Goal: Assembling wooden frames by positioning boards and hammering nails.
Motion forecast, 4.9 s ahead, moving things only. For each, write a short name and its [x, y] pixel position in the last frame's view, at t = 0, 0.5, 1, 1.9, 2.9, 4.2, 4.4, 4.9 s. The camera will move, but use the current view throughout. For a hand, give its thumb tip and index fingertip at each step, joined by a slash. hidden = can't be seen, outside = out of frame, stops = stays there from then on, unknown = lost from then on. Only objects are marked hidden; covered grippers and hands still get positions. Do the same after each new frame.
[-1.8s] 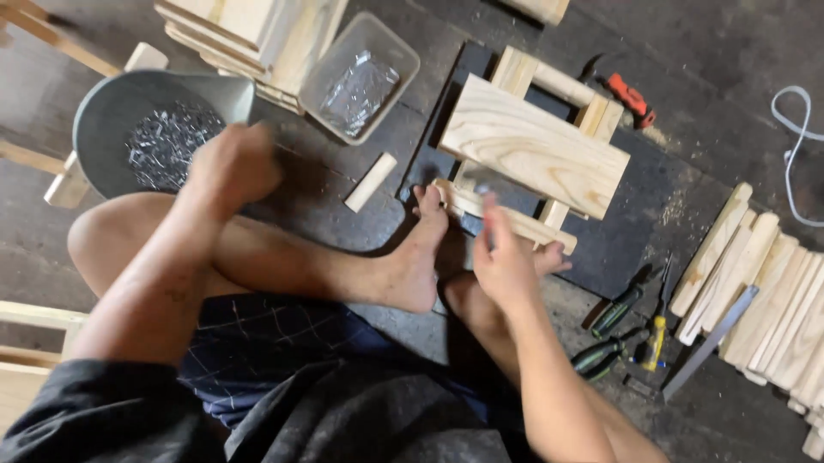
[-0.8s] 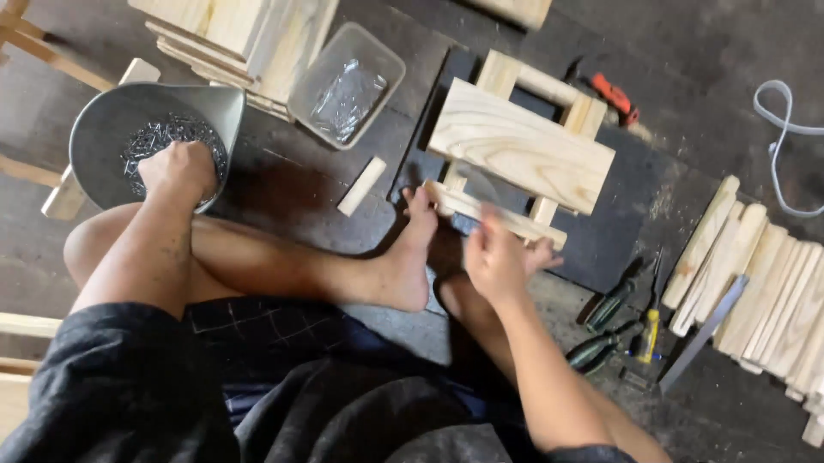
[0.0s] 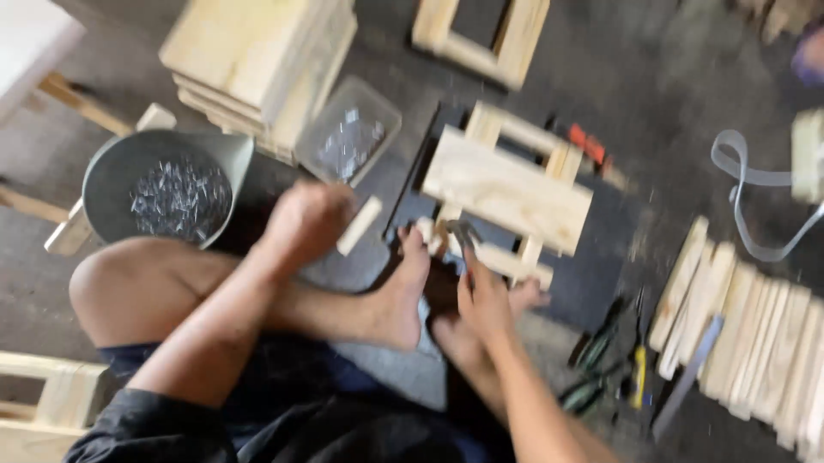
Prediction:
claw hammer with red and grey handle: [466, 250] [506, 276] [488, 265] [506, 249] [520, 251] [499, 289] [542, 306] [578, 326]
left hand: [338, 202]/[339, 201] [451, 225]/[450, 224] [452, 228]/[445, 228] [434, 218]/[438, 213] [432, 216]/[435, 207] [431, 225]/[430, 204] [369, 161]/[373, 140] [330, 154]/[339, 143]
right hand: [464, 270]/[470, 248] [488, 304]/[500, 285] [474, 290]/[487, 271] [483, 276]/[500, 260] [478, 266]/[490, 270] [480, 308]/[499, 297] [516, 335]/[550, 325] [550, 343]/[575, 333]

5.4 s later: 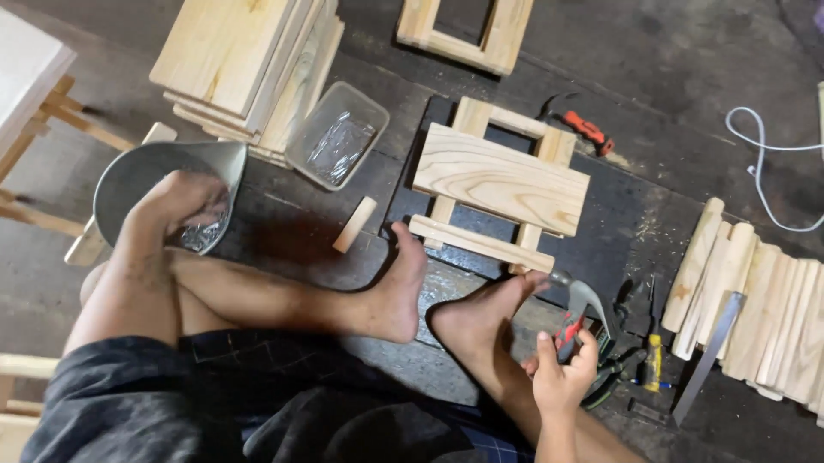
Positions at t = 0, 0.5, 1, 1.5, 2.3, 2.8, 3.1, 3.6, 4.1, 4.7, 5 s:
claw hammer with red and grey handle: [574, 322] [586, 325] [590, 326] [588, 327] [578, 317] [567, 294] [553, 288] [610, 301] [557, 278] [550, 285] [553, 279]
left hand: [212, 200]/[210, 205] [191, 221]/[190, 216] [461, 256]/[453, 249] [528, 249]/[522, 247] [528, 255]/[522, 252] [525, 261]/[521, 257] [519, 256]/[521, 254] [515, 271]/[529, 240] [513, 267]/[527, 238] stops
right hand: [544, 336]/[568, 325] [555, 345]/[578, 337] [558, 344]/[583, 333] [560, 346]/[586, 334] [546, 334]/[572, 321] [539, 317]/[570, 299] [535, 310]/[555, 291] [565, 320]/[601, 307] [545, 306]/[561, 290] [542, 307]/[552, 296] [535, 307]/[545, 298]

